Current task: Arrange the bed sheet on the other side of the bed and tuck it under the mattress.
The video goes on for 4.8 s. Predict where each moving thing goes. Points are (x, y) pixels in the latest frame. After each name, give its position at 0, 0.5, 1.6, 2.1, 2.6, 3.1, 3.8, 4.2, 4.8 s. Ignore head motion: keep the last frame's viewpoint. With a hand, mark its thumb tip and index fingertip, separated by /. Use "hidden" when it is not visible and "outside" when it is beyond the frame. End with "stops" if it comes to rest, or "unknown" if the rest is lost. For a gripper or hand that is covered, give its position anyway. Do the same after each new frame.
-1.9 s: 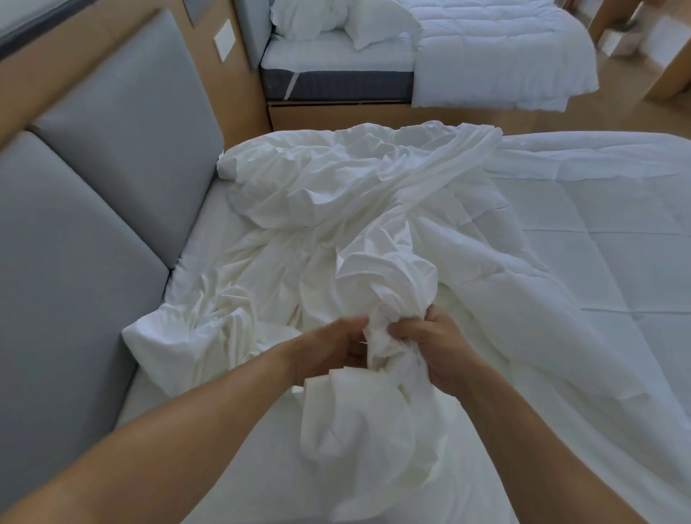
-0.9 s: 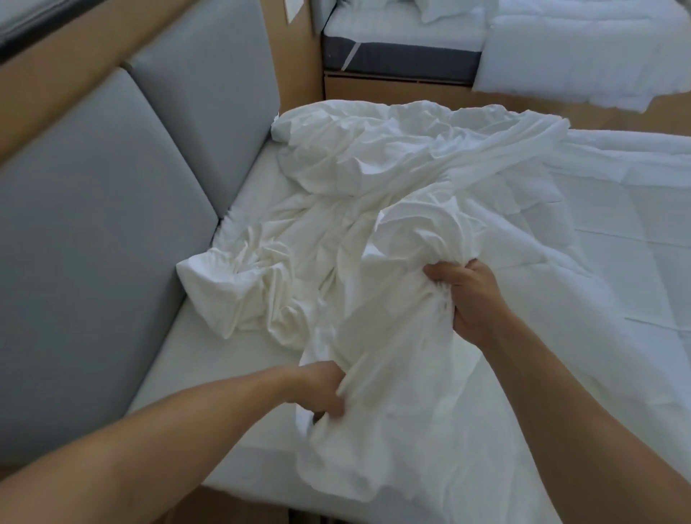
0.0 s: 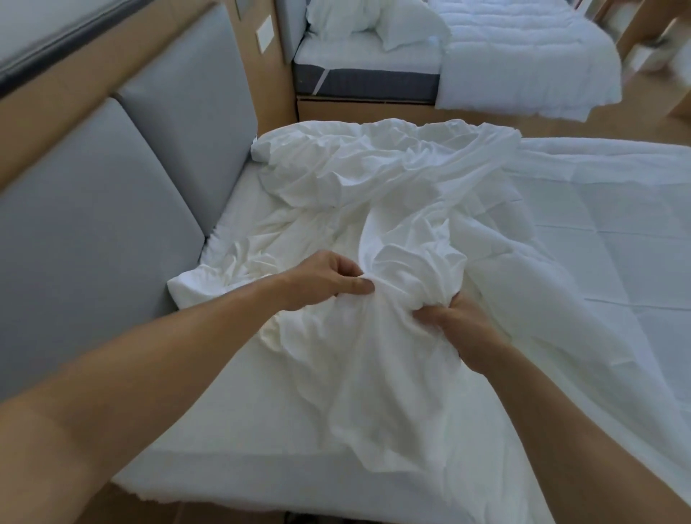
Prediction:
white bed sheet: (383, 254) (392, 228) (343, 210) (346, 241) (351, 226) (363, 244) (325, 248) (346, 234) (372, 194)
left hand: (372, 287)/(369, 291) (424, 297)/(419, 295) (377, 271)/(369, 270) (347, 306)/(358, 315) (379, 285)/(382, 280) (332, 335)/(336, 305) (306, 340)/(310, 329) (340, 274)/(341, 276) (407, 241)/(414, 244)
right hand: (412, 315)/(412, 294) (394, 321)/(385, 302) (342, 282)/(344, 270) (353, 323)/(341, 298) (359, 299)/(353, 296) (397, 289)/(383, 270) (347, 289)/(339, 282) (352, 296)/(350, 275) (366, 295)/(366, 285)

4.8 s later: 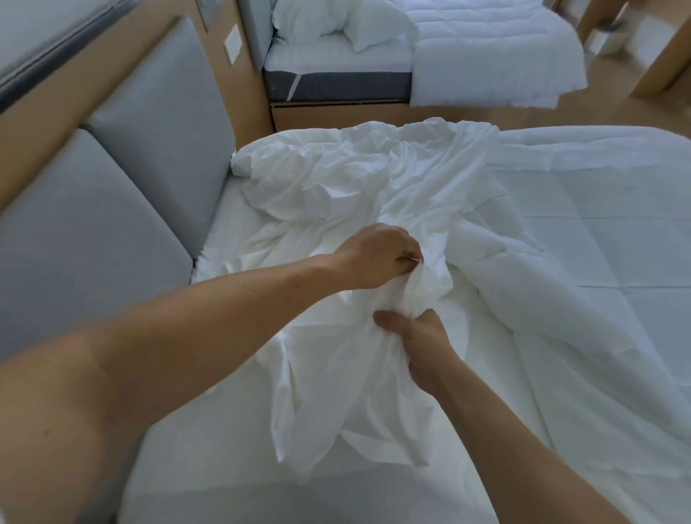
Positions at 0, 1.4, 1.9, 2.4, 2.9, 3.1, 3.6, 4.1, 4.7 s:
white bed sheet: (373, 214) (381, 225) (381, 223) (378, 250) (377, 232) (379, 239) (384, 221) (388, 248) (387, 236)
left hand: (412, 258)/(419, 260) (395, 277)/(379, 293) (420, 267)/(413, 281) (373, 302)/(367, 318) (393, 264)/(380, 288) (395, 285)/(391, 302) (412, 261)/(407, 275) (379, 320)/(383, 295) (422, 272)/(403, 294)
right hand: (377, 318)/(376, 307) (393, 328)/(388, 295) (399, 328)/(393, 307) (416, 296)/(415, 282) (397, 314)/(394, 286) (418, 297)/(411, 276) (374, 309)/(383, 286) (433, 311)/(431, 291) (433, 310)/(450, 273)

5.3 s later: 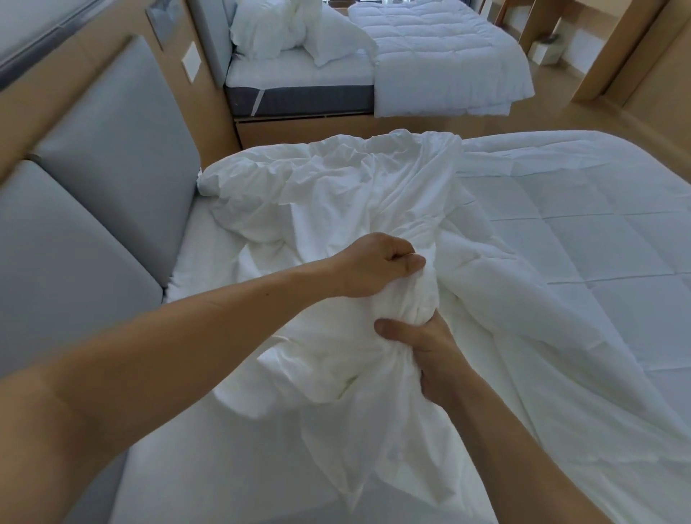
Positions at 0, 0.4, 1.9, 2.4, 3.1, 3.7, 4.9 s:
white bed sheet: (351, 221) (370, 265) (360, 276) (382, 271) (376, 285) (374, 279) (361, 308)
left hand: (422, 258)/(401, 276) (371, 329)/(363, 297) (382, 331)/(380, 319) (378, 289)/(370, 300) (362, 344)/(365, 330) (367, 318)/(368, 309) (402, 251)/(400, 260)
right hand: (371, 330)/(380, 288) (406, 334)/(404, 296) (390, 310)/(375, 305) (394, 309)/(391, 290) (405, 319)/(400, 306) (418, 310)/(404, 302) (373, 322)/(375, 297)

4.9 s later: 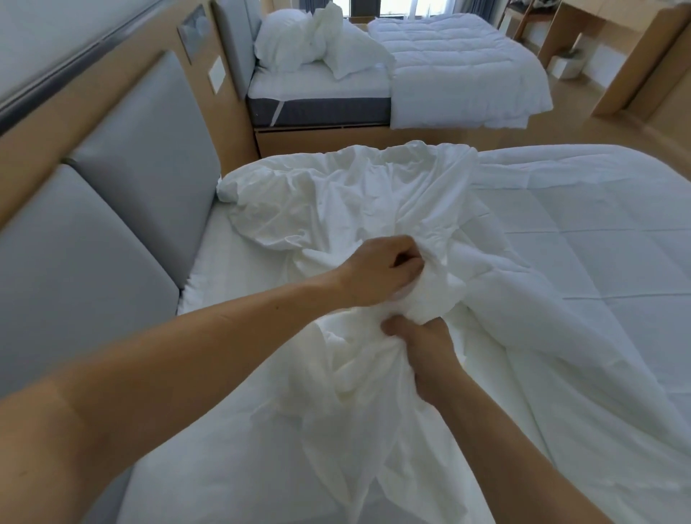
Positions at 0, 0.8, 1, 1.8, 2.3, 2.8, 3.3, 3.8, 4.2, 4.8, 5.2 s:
white bed sheet: (373, 313) (379, 282) (378, 281) (373, 274) (365, 225) (382, 272) (369, 234) (372, 235) (369, 242) (380, 254) (406, 266)
left hand: (415, 259)/(412, 267) (348, 330)/(348, 341) (338, 338)/(341, 345) (348, 289)/(344, 296) (417, 257)/(415, 265) (378, 297)/(371, 270) (399, 265)/(395, 284) (398, 262)/(388, 281) (396, 279)/(404, 288) (435, 294)/(405, 305) (394, 286)/(391, 287)
right hand: (384, 328)/(387, 304) (423, 322)/(417, 307) (429, 322)/(422, 302) (413, 309)/(401, 294) (362, 332)/(362, 300) (411, 319)/(399, 302) (389, 312)/(390, 284) (380, 319)/(383, 290) (377, 328)/(382, 298) (410, 374)/(408, 355) (424, 354)/(429, 293)

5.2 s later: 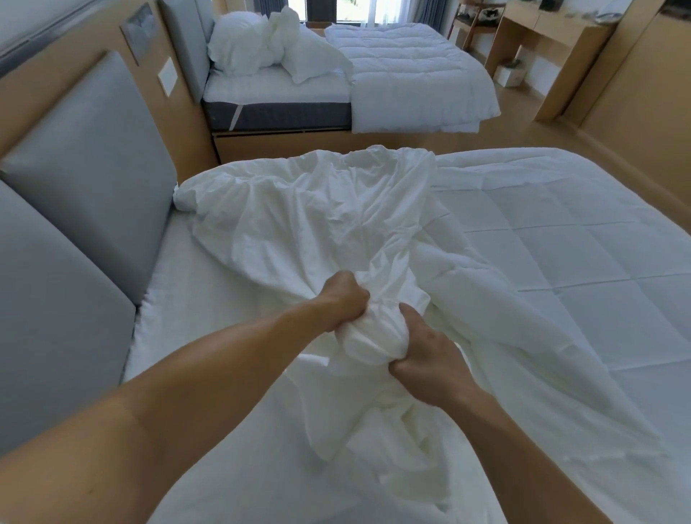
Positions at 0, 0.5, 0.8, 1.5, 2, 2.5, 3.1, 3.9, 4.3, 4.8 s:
white bed sheet: (373, 270) (369, 279) (358, 290) (330, 299) (324, 269) (328, 285) (323, 282) (325, 281) (328, 283) (327, 291)
left hand: (361, 290)/(358, 292) (371, 324)/(366, 313) (352, 264)/(354, 277) (356, 248)/(351, 260) (317, 318)/(303, 326) (316, 222)/(317, 220) (301, 327)/(295, 340) (278, 211)/(267, 191) (317, 352)/(312, 330) (269, 316)/(271, 308)
right hand: (394, 356)/(396, 295) (411, 322)/(410, 308) (384, 330)/(380, 303) (344, 333)/(332, 309) (355, 302)/(343, 294) (372, 341)/(358, 314) (372, 303)/(353, 298) (381, 317)/(362, 300) (379, 302)/(360, 294) (375, 315)/(362, 306)

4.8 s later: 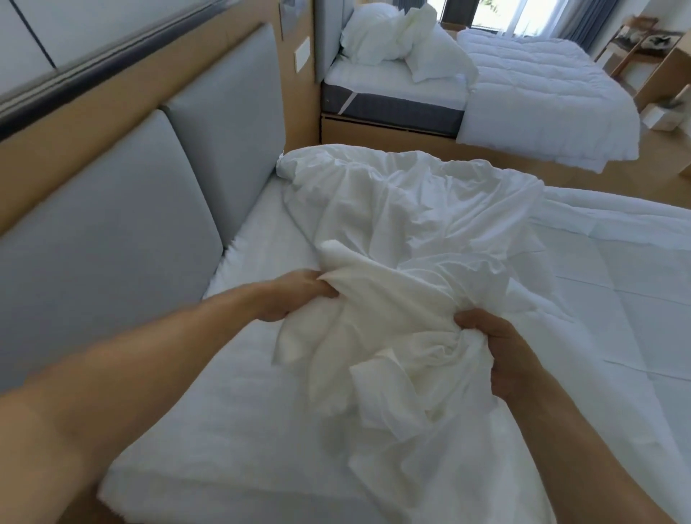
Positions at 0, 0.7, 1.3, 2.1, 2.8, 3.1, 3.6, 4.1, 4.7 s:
white bed sheet: (405, 286) (378, 337) (444, 293) (429, 275) (457, 296) (440, 294) (451, 273) (453, 271) (456, 299)
left hand: (343, 292)/(345, 286) (236, 457)/(249, 438) (469, 343)/(458, 331) (449, 343)/(442, 345) (442, 307)/(437, 291) (455, 360)/(444, 361) (503, 331)/(506, 335) (505, 333)/(507, 328) (477, 373)/(466, 373)
right hand: (452, 325)/(434, 312) (399, 388)/(396, 363) (438, 405)/(442, 350) (428, 392)/(425, 360) (465, 385)/(448, 353) (476, 370)/(452, 346) (459, 365)/(460, 341) (469, 370)/(468, 336) (497, 359)/(477, 348)

